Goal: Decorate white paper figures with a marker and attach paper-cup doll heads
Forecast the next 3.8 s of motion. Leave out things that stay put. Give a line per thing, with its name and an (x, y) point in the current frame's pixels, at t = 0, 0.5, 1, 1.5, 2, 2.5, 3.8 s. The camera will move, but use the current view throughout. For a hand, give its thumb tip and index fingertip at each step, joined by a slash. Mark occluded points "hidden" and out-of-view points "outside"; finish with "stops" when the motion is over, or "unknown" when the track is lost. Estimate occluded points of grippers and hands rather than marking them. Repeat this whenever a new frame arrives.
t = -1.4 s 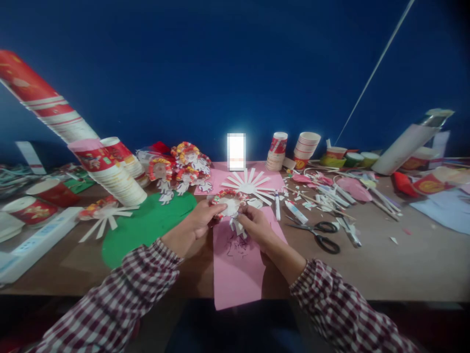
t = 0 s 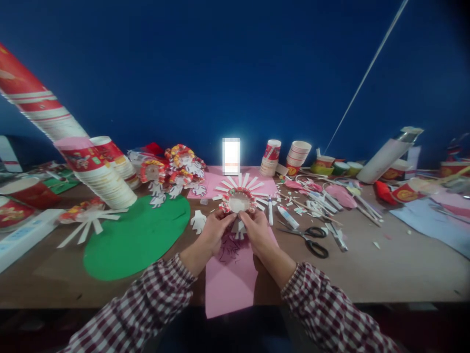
paper doll with red paper-cup head: (238, 210) (234, 213) (233, 213) (232, 214) (230, 215) (231, 216) (227, 231)
right hand: (239, 212)/(238, 213) (235, 214)/(236, 218) (236, 215)/(235, 219) (235, 217)/(234, 220) (231, 219)/(230, 223) (233, 218)/(232, 220) (245, 267)/(247, 272)

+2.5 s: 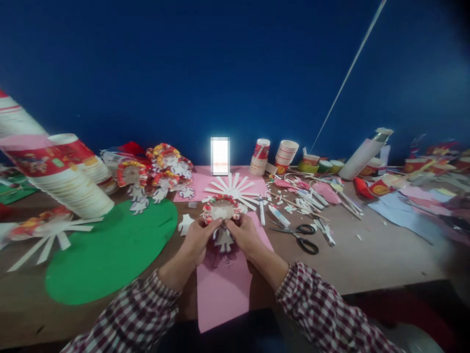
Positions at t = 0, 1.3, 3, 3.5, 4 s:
paper doll with red paper-cup head: (222, 219) (219, 235) stops
right hand: (225, 221)/(223, 222) (239, 272)/(241, 277) (264, 217)/(260, 218) (259, 208)/(262, 212) unknown

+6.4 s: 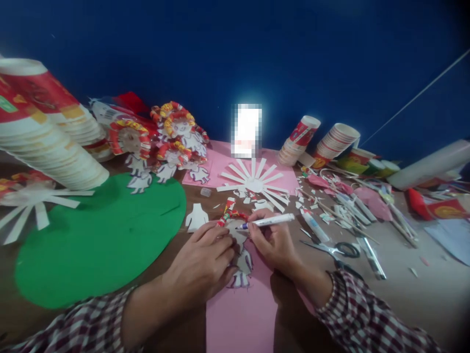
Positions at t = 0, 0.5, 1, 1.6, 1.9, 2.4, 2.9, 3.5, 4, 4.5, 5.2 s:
white marker with purple tip: (267, 222) (267, 218) (289, 210) (295, 228) (301, 234) (262, 317) (264, 311) (281, 223) (267, 222) stops
left hand: (237, 263)/(236, 254) (237, 261)/(239, 252) (227, 243)/(226, 220) (228, 243)/(229, 221) (223, 236)/(228, 221) (214, 291)/(218, 278) (216, 292)/(221, 275) (255, 287)/(246, 250) (251, 283)/(241, 256) (250, 284)/(242, 255) (252, 288)/(242, 256)
right hand: (250, 224)/(249, 225) (250, 221)/(248, 223) (272, 207)/(271, 203) (277, 223)/(277, 216) (285, 232)/(282, 224) (253, 311)/(236, 304) (255, 311)/(240, 299) (263, 223)/(256, 215) (254, 223)/(253, 229) (250, 225)/(249, 228) (249, 225)/(249, 230)

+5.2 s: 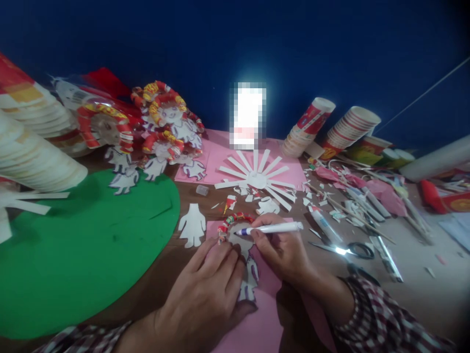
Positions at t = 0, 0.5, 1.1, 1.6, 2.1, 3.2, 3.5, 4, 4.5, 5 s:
white marker with purple tip: (271, 228) (271, 228) (269, 227) (269, 228) (269, 227) (269, 228) (271, 226) (269, 226) (286, 219) (279, 220)
left hand: (258, 302)/(245, 263) (257, 303)/(244, 262) (259, 302)/(246, 262) (257, 299)/(245, 261) (256, 300)/(246, 261) (256, 296)/(245, 261) (257, 296)/(245, 260) (257, 298)/(246, 260) (255, 295)/(247, 258) (255, 292)/(248, 256)
right hand: (254, 230)/(253, 235) (254, 229)/(253, 233) (253, 228)/(252, 233) (253, 229)/(252, 234) (252, 229)/(251, 234) (253, 229)/(252, 234) (254, 228)/(254, 234) (254, 227)/(253, 233) (268, 220)/(268, 225) (263, 222)/(263, 227)

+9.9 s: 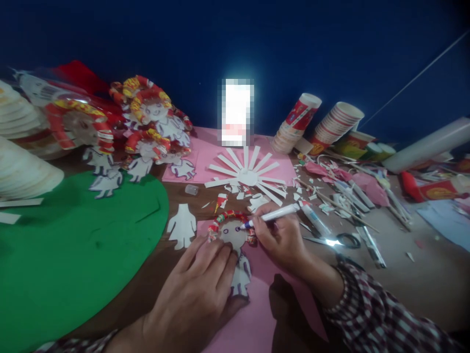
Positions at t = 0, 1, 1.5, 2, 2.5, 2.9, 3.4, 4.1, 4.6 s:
white marker with purple tip: (270, 216) (260, 227) (264, 224) (281, 203) (273, 211) (274, 206) (275, 206) (275, 206) (275, 213)
right hand: (255, 218)/(255, 224) (244, 229)/(243, 231) (249, 225)/(249, 227) (270, 200)/(268, 206) (262, 208)/(260, 214) (264, 202)/(263, 210) (262, 206)/(260, 209) (261, 208)/(262, 213) (257, 216)/(260, 220)

